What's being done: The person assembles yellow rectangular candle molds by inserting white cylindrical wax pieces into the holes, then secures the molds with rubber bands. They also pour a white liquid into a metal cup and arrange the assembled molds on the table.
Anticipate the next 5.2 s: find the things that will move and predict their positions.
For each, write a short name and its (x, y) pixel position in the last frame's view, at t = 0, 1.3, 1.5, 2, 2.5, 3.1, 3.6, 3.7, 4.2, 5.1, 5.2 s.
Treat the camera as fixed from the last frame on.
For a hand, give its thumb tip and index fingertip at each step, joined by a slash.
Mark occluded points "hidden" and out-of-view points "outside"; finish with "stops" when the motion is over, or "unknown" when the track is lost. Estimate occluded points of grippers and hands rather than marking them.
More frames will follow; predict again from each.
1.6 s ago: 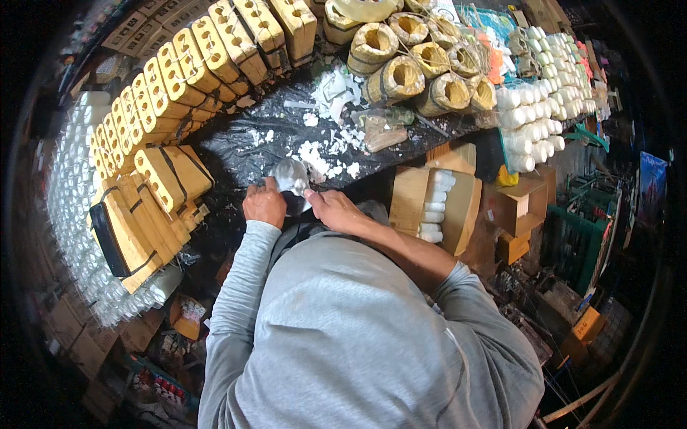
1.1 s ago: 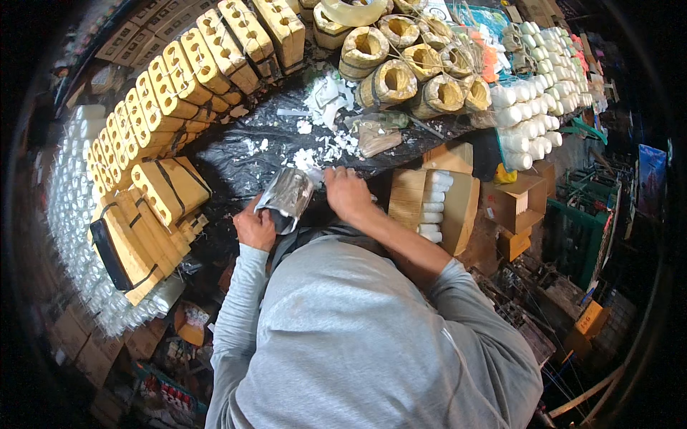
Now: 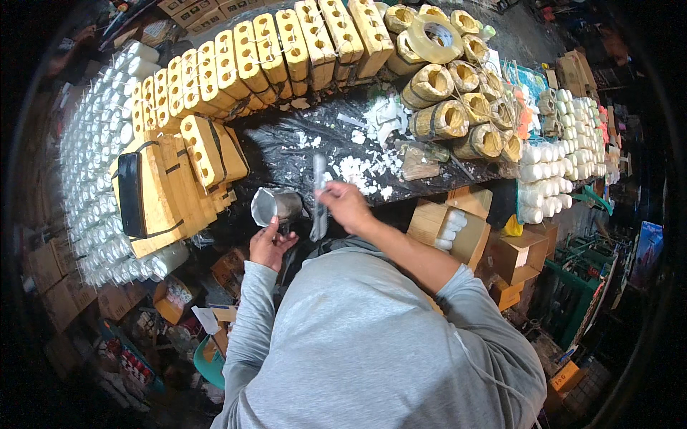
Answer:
metal pouring cup: (275, 206) (263, 251) (267, 254) (280, 251) (280, 238) stops
metal scraping knife: (319, 198) (277, 283) (279, 285) (291, 282) (287, 271) stops
round green lid: hidden hidden hidden hidden hidden (378, 107) (378, 108) (379, 105) (354, 122) (319, 132) (304, 142)
left hand: (272, 218)/(280, 226) (262, 276)/(266, 267) (265, 278)/(269, 270) (275, 274)/(278, 266) (272, 261)/(275, 252) (280, 263)/(280, 254) (279, 258)/(275, 248) (279, 259)/(278, 249) (280, 259)/(272, 246) (279, 263)/(278, 249) (276, 266)/(274, 252)
right hand: (316, 195)/(316, 196) (319, 151)/(315, 137) (294, 128)/(287, 115) (384, 104)/(386, 98) (322, 155)/(313, 143) (383, 123)/(384, 117) (376, 97)/(380, 100) (377, 98)/(379, 99) (365, 134)/(360, 129) (334, 139)/(326, 136) (318, 142)/(309, 139)

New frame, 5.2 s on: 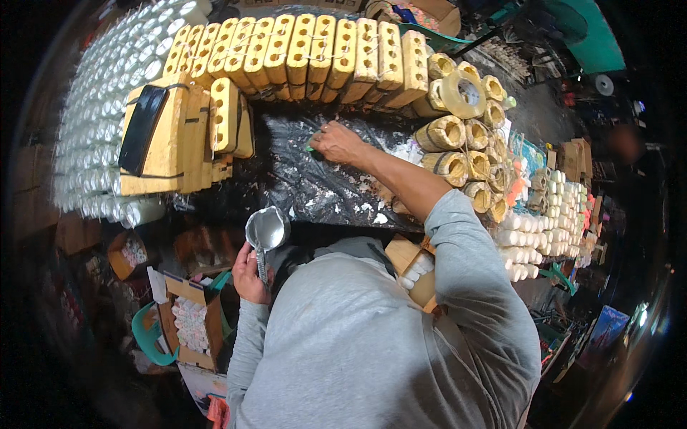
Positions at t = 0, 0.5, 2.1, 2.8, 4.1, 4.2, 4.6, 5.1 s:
metal pouring cup: (267, 228) (246, 242) (374, 192) (351, 204) (446, 223) stops
metal scraping knife: (262, 263) (246, 276) (363, 208) (327, 225) (408, 207) (413, 212) (450, 253) hidden
round green lid: (313, 146) (293, 198) (393, 140) (400, 137) stops
left hand: (251, 252)/(252, 239) (236, 269)/(235, 254) (354, 200)/(356, 188) (322, 212)/(324, 198) (387, 224)/(387, 207) (389, 232)/(392, 212) (366, 236)/(375, 218) (329, 230)/(333, 212)
right hand: (326, 151)/(319, 145) (308, 205)/(297, 199) (403, 145)/(400, 137) (386, 212)/(383, 189) (392, 246)/(394, 241) (405, 228)/(397, 222) (445, 255)/(443, 248) (446, 225)/(449, 219)

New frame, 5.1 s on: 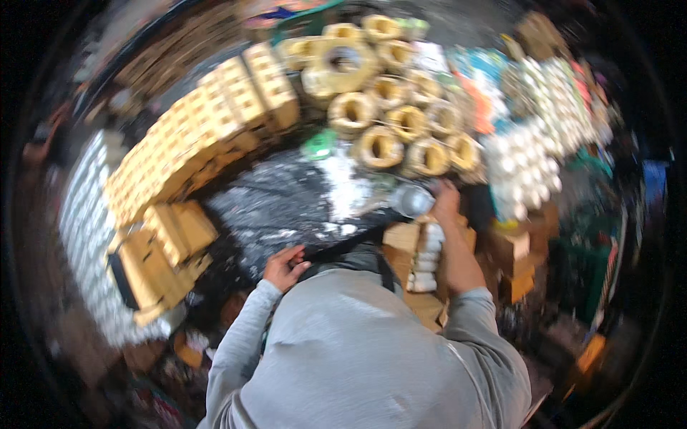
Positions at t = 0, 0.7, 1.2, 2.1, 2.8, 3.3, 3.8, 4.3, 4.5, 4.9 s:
black smartphone: (120, 281) (120, 281) (125, 270) (436, 97) (421, 103) stops
left hand: (307, 265)/(302, 247) (192, 293)/(174, 288) (139, 290)/(111, 273) (423, 123)/(418, 86) (215, 282)/(195, 276) (141, 290)/(144, 284) (138, 290)/(141, 279) (141, 288)/(146, 274) stops
right hand: (430, 188)/(432, 181) (464, 194)/(468, 197) (404, 267)/(406, 266) (404, 274)/(403, 276) (362, 229)/(362, 225) (159, 275)/(171, 251) (164, 279)/(178, 257) (157, 290)/(170, 272) (153, 283)/(168, 273) (149, 274)/(158, 267)

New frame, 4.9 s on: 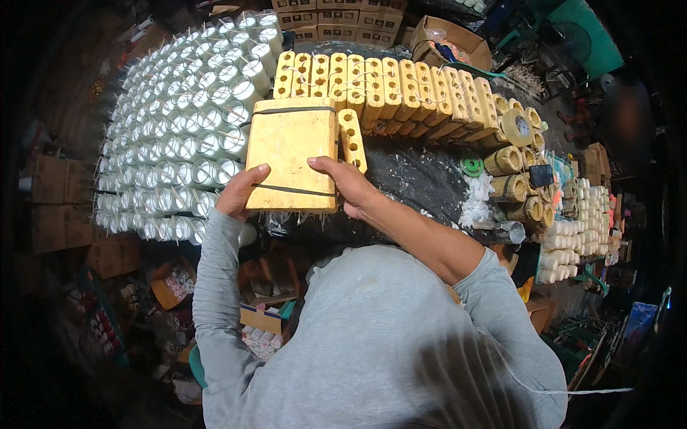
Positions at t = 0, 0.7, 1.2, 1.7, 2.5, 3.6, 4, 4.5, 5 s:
bunch of three yellow candle molds: (292, 154) (412, 150) (454, 181) (466, 172) (452, 179) (448, 169) (455, 168) (474, 164) (475, 162)
left hand: (262, 167)/(276, 166) (362, 183)/(350, 147) (466, 162)/(451, 169) (470, 153)/(459, 162) (431, 198)/(433, 182) (427, 206)/(425, 187) (435, 196)/(432, 176) (449, 196)/(439, 162) (446, 201)/(439, 158)
right hand: (311, 163)/(306, 167) (416, 192)/(389, 159) (471, 191)/(447, 178) (480, 183)/(457, 170) (470, 188)/(456, 186) (448, 168)/(446, 165) (480, 159)/(481, 157) (496, 168)/(475, 165) (499, 209)/(494, 207)

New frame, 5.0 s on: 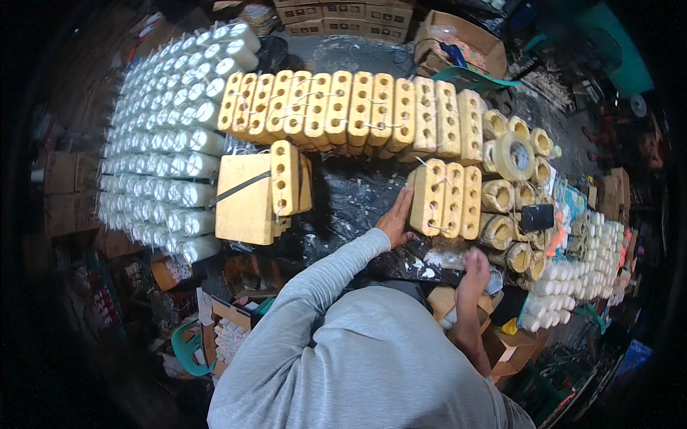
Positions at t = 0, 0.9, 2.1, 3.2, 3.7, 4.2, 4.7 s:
single yellow candle mold: (290, 178) (297, 172) (400, 196) stops
left hand: (413, 234)/(409, 186) (328, 206)/(303, 187) (400, 222)/(390, 181) (396, 236)/(379, 185) (235, 217)/(224, 210) (245, 188)/(250, 187) (241, 235)/(234, 200)
right hand: (472, 254)/(469, 249) (288, 183)/(308, 175) (373, 223)/(395, 213) (388, 276)/(394, 265) (355, 266)/(359, 255) (258, 201)/(273, 184) (265, 243)/(285, 200)

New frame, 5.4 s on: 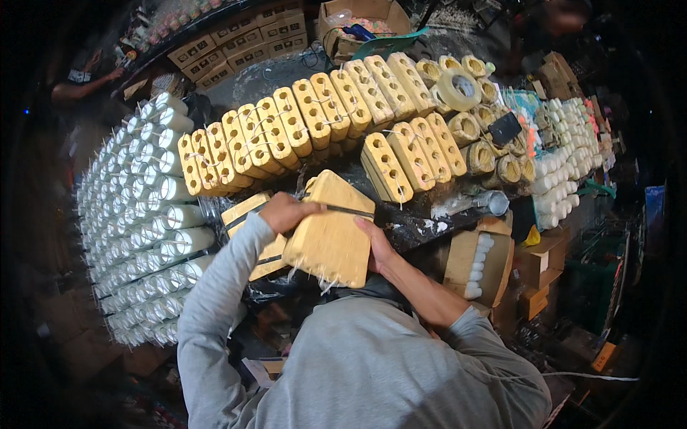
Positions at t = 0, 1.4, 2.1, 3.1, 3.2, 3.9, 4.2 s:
pair of yellow candle molds with diagonal band: (333, 228) (359, 188) (363, 170) stops
pair of yellow candle molds with two bands: (253, 234) (253, 234) (253, 234) (261, 245) (262, 248) (269, 242) (294, 208)
left hand: (321, 212)/(301, 222) (371, 225)/(332, 186) (368, 214)/(338, 177) (270, 235)/(256, 241) (272, 238)/(258, 242) (238, 215)/(259, 213) (311, 237)/(285, 211)
right hand: (355, 219)/(336, 220) (385, 212)/(375, 213) (388, 194)/(378, 201) (288, 231)/(287, 231) (290, 233)/(289, 233) (300, 214)/(285, 226) (332, 199)/(309, 206)

